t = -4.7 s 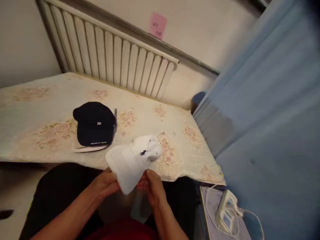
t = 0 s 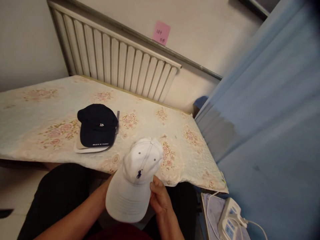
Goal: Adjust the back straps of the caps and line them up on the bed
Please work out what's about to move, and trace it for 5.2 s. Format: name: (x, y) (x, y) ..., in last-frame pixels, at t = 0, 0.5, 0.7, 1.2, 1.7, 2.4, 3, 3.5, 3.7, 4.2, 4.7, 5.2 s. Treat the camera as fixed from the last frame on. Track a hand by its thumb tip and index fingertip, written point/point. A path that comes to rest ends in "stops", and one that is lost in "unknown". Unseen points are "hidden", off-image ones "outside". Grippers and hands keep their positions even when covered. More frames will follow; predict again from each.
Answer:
white baseball cap: (135, 179) (145, 172) (148, 170) (150, 161) (149, 162) (146, 160) (145, 163) (146, 164) (145, 164) (145, 164) (148, 161) (147, 161)
right hand: (151, 184)/(144, 172) (160, 176)/(156, 169) (162, 174)/(158, 172) (162, 164)/(162, 165) (162, 163)/(161, 166) (160, 159)/(156, 154) (162, 155)/(150, 154) (158, 156)/(152, 156) (158, 156)/(152, 155) (159, 158)/(157, 156) unknown

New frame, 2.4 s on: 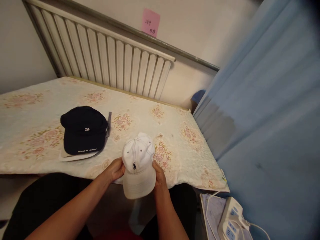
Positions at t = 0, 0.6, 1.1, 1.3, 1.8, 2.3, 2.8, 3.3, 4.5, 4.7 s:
left hand: (132, 159)/(136, 154) (130, 160)/(135, 156) (127, 159)/(130, 157) (127, 159)/(131, 158) (127, 159)/(124, 158) (127, 167)/(132, 166) (127, 168)/(130, 166) (126, 165)/(130, 161) (126, 165)/(129, 161) (125, 161)/(130, 160)

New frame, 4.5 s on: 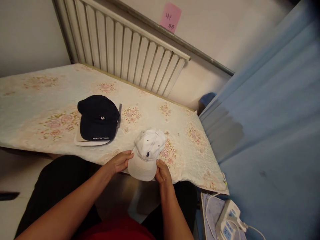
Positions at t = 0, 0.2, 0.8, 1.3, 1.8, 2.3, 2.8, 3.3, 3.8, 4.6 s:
white baseball cap: (147, 154) (147, 153) (146, 150) (142, 153) (142, 157) (139, 158) (138, 160) (139, 160) (138, 158) (139, 154)
left hand: (135, 156)/(138, 153) (135, 152)/(139, 152) (136, 145)/(142, 142) (136, 140)/(141, 141) (134, 144)/(140, 139) (132, 140)/(135, 139) (133, 140)/(138, 139) (132, 139)/(139, 139) (132, 138)/(137, 136) (132, 138)/(136, 137)
right hand: (156, 160)/(154, 157) (155, 159)/(154, 157) (153, 157)/(152, 154) (149, 160)/(149, 156) (158, 154)/(158, 150) (160, 152)/(158, 149) (160, 151)/(158, 148) (159, 151)/(153, 149) (157, 149)/(153, 147) (153, 141)/(151, 142)

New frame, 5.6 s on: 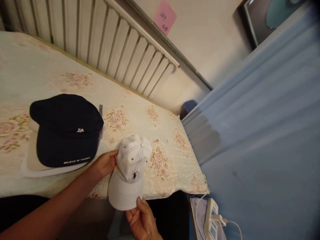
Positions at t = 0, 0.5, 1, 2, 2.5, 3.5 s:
white baseball cap: (130, 170) (158, 150) (173, 132) (171, 137) stops
right hand: (139, 198)/(138, 193) (165, 172)/(165, 171) (176, 145)/(177, 144) (178, 151)/(179, 151) unknown

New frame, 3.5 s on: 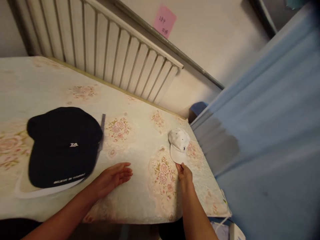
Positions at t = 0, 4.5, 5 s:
white baseball cap: (178, 145) (174, 149) (174, 149)
dark navy baseball cap: (64, 147) (127, 157) (126, 179)
left hand: (124, 167)/(130, 164) (111, 155)/(122, 155) (117, 170)/(128, 157)
right hand: (181, 163)/(183, 163) (139, 174)/(141, 163) (139, 194)/(139, 178)

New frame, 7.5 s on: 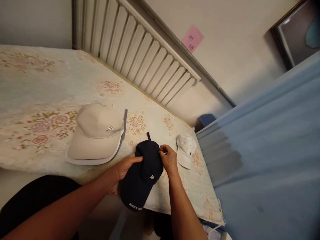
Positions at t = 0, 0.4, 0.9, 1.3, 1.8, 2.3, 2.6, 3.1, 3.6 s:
right hand: (161, 151)/(159, 147) (164, 151)/(162, 148) (161, 154)/(159, 147) (133, 167)/(133, 154) (155, 162)/(157, 154) (135, 162)/(137, 151) (147, 165)/(150, 153) (133, 172)/(134, 157) (162, 157)/(162, 150)

